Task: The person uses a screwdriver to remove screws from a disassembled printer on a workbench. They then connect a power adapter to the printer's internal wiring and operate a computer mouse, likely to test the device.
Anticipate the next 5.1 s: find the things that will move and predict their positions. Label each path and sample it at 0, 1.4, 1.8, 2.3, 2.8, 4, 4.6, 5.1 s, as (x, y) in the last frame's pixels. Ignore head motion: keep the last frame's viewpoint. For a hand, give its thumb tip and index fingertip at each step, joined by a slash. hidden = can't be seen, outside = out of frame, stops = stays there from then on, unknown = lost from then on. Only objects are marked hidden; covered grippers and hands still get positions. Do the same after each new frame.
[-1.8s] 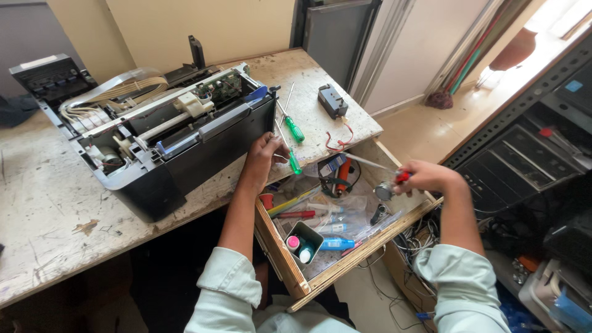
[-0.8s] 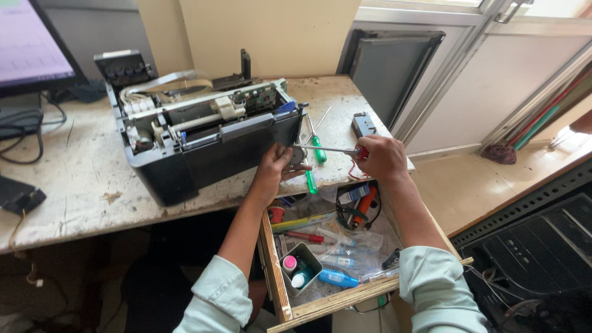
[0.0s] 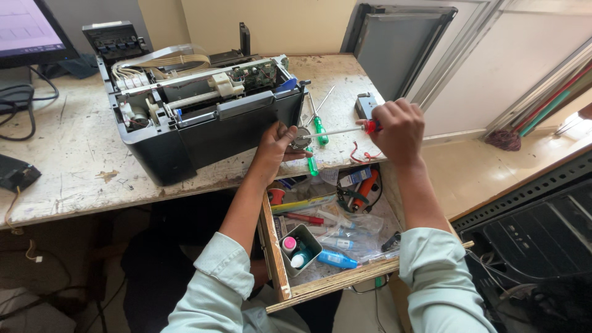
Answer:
red and blue handled screwdriver: (361, 128) (355, 122) (351, 125) (356, 114) (335, 126) (362, 114) (366, 113) (379, 112)
small round metal motor: (300, 139) (302, 144) (302, 145) (304, 142) (307, 148) stops
left hand: (295, 126)/(287, 137) (302, 133)/(296, 141) (301, 135)/(293, 142) (298, 131)/(289, 141) (303, 137)/(298, 144) (304, 136)/(293, 144) (305, 137)/(298, 144) (304, 139)/(299, 145)
right hand: (358, 118)/(376, 120) (364, 115)/(360, 110) (359, 122)/(361, 112) (390, 110)/(399, 88) (353, 113)/(375, 86) (380, 103)/(405, 83) (378, 105)/(401, 87) (402, 100)/(397, 96)

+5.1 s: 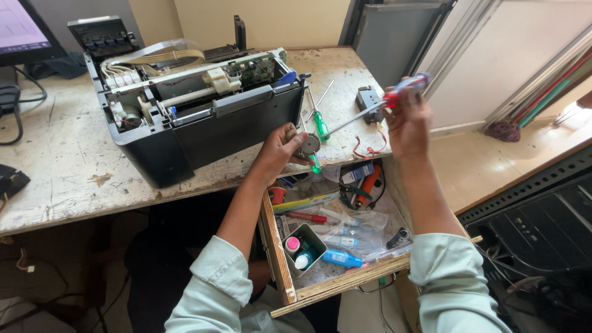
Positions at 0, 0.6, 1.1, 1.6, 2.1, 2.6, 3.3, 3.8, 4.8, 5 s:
red and blue handled screwdriver: (383, 103) (369, 109) (366, 111) (367, 107) (370, 103) (382, 109) (366, 108) (372, 111) (370, 109) (368, 108)
right hand: (407, 89)/(401, 85) (388, 92)/(394, 80) (390, 97)/(387, 84) (385, 101)/(393, 84) (384, 96)/(393, 83) (405, 87)/(404, 87) (381, 102)/(383, 85) (385, 97)/(388, 95) (383, 95)/(387, 85) (381, 94)/(383, 88)

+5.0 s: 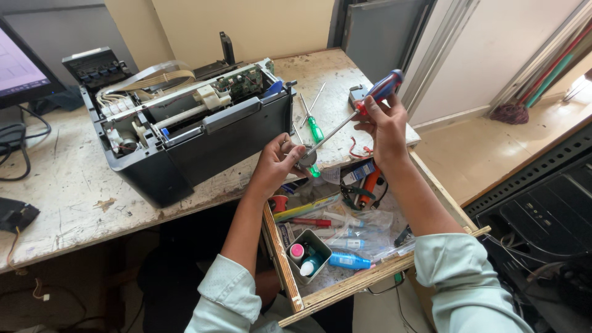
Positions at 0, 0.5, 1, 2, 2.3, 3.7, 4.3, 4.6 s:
red and blue handled screwdriver: (358, 111) (364, 112) (361, 106) (376, 111) (349, 122) (373, 105) (366, 109) (331, 148)
right hand: (369, 96)/(371, 90) (375, 101)/(390, 77) (368, 102)/(378, 80) (394, 90)/(397, 88) (371, 100)/(368, 87) (401, 87)/(430, 61) (389, 99)/(433, 64) (337, 164)/(366, 149)

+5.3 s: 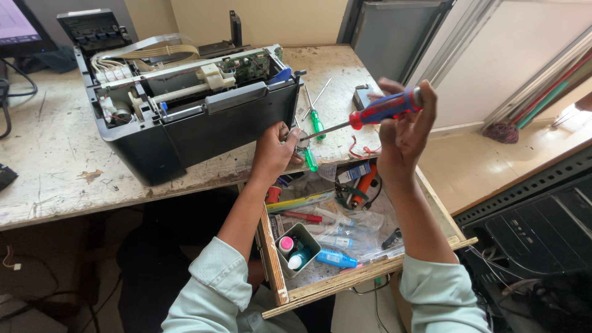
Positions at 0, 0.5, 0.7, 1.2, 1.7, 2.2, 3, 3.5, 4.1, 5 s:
red and blue handled screwdriver: (358, 120) (364, 122) (365, 120) (374, 118) (380, 118) (356, 124) (400, 104) (416, 108) (438, 82) (426, 114)
small round metal motor: (301, 141) (301, 140) (301, 140) (309, 142) (306, 149) (308, 151) (308, 155) (351, 202) hidden hidden
wooden drawer: (344, 231) (344, 231) (344, 231) (344, 231) (344, 231) (344, 231) (344, 231) (344, 231) (344, 231) (313, 179)
green handled screwdriver: (308, 154) (308, 154) (308, 154) (308, 154) (308, 154) (308, 154) (308, 154) (308, 154) (303, 126) (292, 144)
left hand: (299, 128)/(291, 139) (301, 129)/(292, 141) (301, 129)/(291, 141) (310, 137)/(297, 143) (304, 138)/(294, 146) (310, 141)/(293, 147) (307, 147)/(304, 147) (352, 214)/(341, 206) (302, 145)/(302, 151) (279, 146)/(283, 139)
right hand: (383, 123)/(424, 90) (384, 118)/(432, 80) (400, 116)/(437, 81) (407, 90)/(418, 78) (417, 94)/(422, 86) (364, 119)/(397, 84) (421, 94)/(450, 89) (432, 100)/(482, 89) (444, 78)/(513, 78) (434, 120)/(498, 126)

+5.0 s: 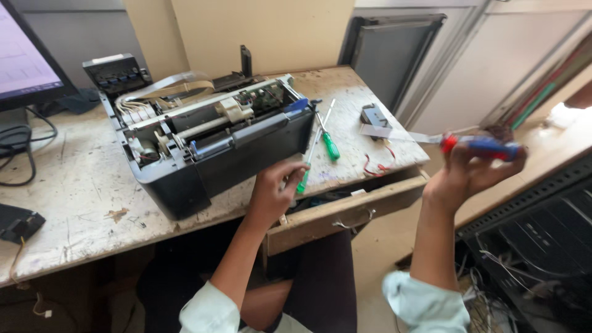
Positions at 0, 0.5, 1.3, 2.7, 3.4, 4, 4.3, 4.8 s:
red and blue handled screwdriver: (446, 142) (402, 211) (381, 213) (346, 217) (347, 217) (346, 213) (344, 209) (342, 206)
wooden drawer: (344, 211) (357, 208) stops
left hand: (307, 178)/(311, 172) (326, 246)/(338, 240) (302, 179)/(308, 176) (299, 155)/(306, 148) (300, 154)/(310, 152) stops
right hand: (456, 148)/(519, 153) (435, 212)/(437, 213) (420, 227)/(434, 223) (348, 235)/(359, 217) (348, 236)/(360, 217) (346, 231)/(358, 213) (344, 227)/(357, 209) (342, 222)/(354, 204)

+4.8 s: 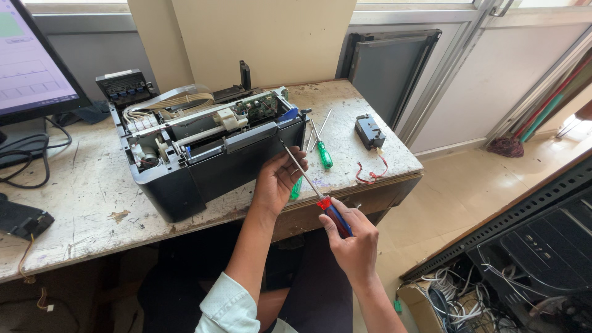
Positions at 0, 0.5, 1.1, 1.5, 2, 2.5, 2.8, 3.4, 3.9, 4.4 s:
red and blue handled screwdriver: (322, 199) (321, 197) (318, 194) (314, 190) (311, 188) (311, 186) (311, 187) (311, 186) (311, 181) (317, 196)
right hand: (321, 215)/(333, 197) (321, 213)/(333, 195) (318, 209)/(330, 191) (315, 206)/(326, 187) (311, 203)/(323, 185) (312, 202)/(323, 184) (312, 203)/(323, 185) (310, 201)/(322, 182) (312, 197)/(322, 178) (317, 213)/(328, 194)

